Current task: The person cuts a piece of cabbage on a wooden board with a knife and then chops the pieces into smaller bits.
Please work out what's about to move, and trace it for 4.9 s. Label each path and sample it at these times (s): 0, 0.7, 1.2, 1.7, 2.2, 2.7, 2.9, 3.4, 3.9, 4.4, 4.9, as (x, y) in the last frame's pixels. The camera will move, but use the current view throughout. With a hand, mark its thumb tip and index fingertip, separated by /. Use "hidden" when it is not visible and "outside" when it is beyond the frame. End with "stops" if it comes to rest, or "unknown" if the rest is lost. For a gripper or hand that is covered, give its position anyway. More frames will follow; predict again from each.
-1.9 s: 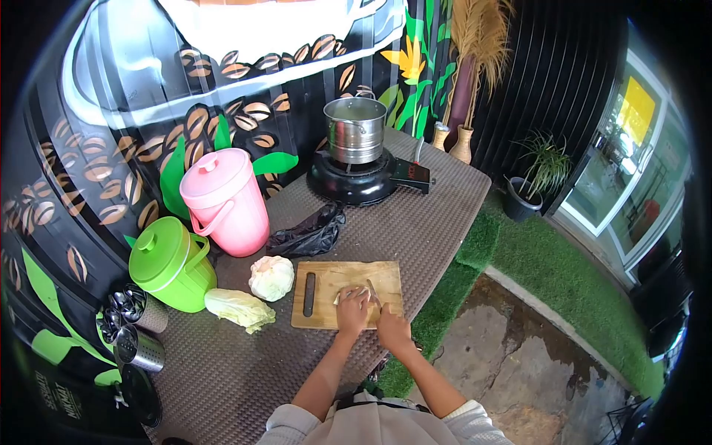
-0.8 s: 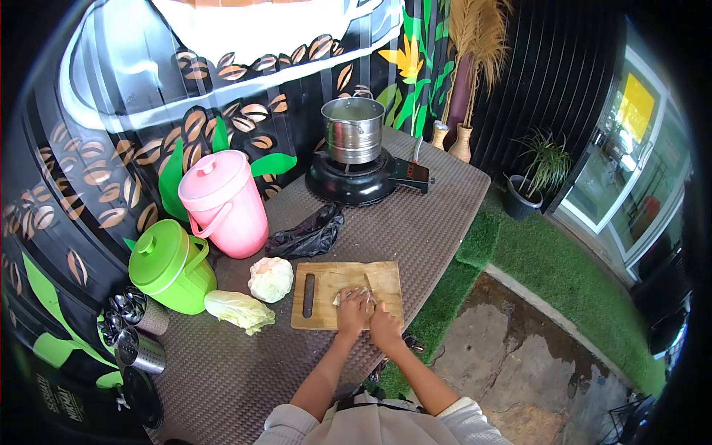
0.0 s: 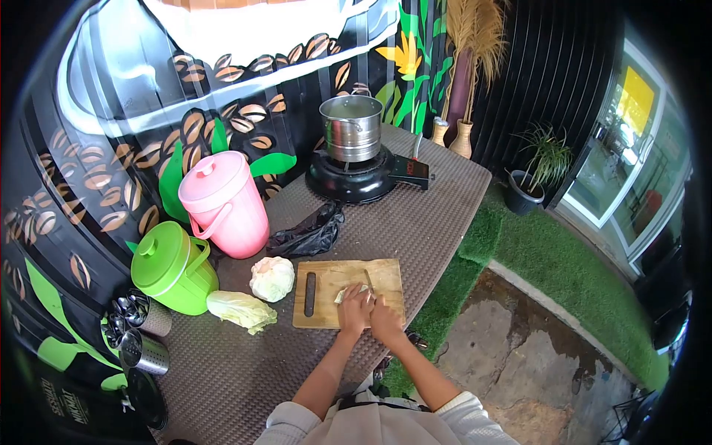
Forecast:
right hand: (376, 314)/(380, 305) (374, 326)/(380, 312) (374, 326)/(380, 314) (376, 321)/(381, 312) (375, 321)/(379, 310) (378, 317)/(383, 307) (376, 326)/(381, 316) (376, 321)/(382, 311) (375, 317)/(380, 309) (377, 321)/(380, 311) (374, 330)/(378, 318)

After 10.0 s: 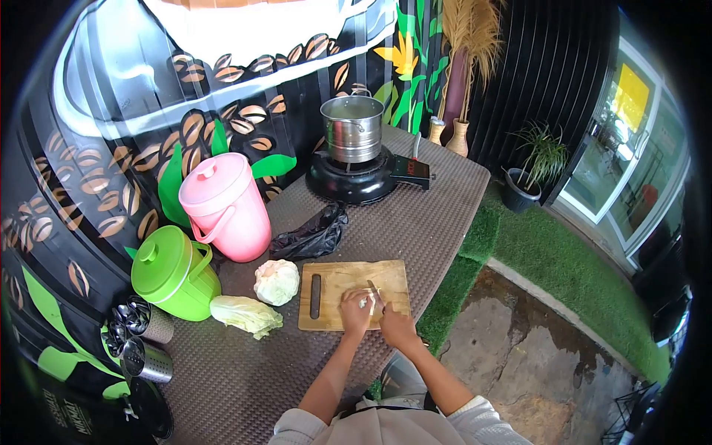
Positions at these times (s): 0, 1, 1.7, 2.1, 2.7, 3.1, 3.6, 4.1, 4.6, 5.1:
left hand: (369, 298)/(369, 294) (370, 297)/(369, 294) (374, 304)/(370, 295) (375, 306)/(370, 296) (371, 292)/(370, 293) (355, 299)/(348, 291) (352, 297)/(346, 293) (367, 301)/(364, 290) stops
right hand: (384, 321)/(389, 310) (383, 326)/(387, 319) (387, 317)/(391, 310) (385, 315)/(391, 307) (392, 316)/(397, 317) (389, 324)/(396, 322) (391, 327)/(397, 326) (392, 329)/(398, 329) (384, 323)/(391, 318) (381, 323)/(388, 315)

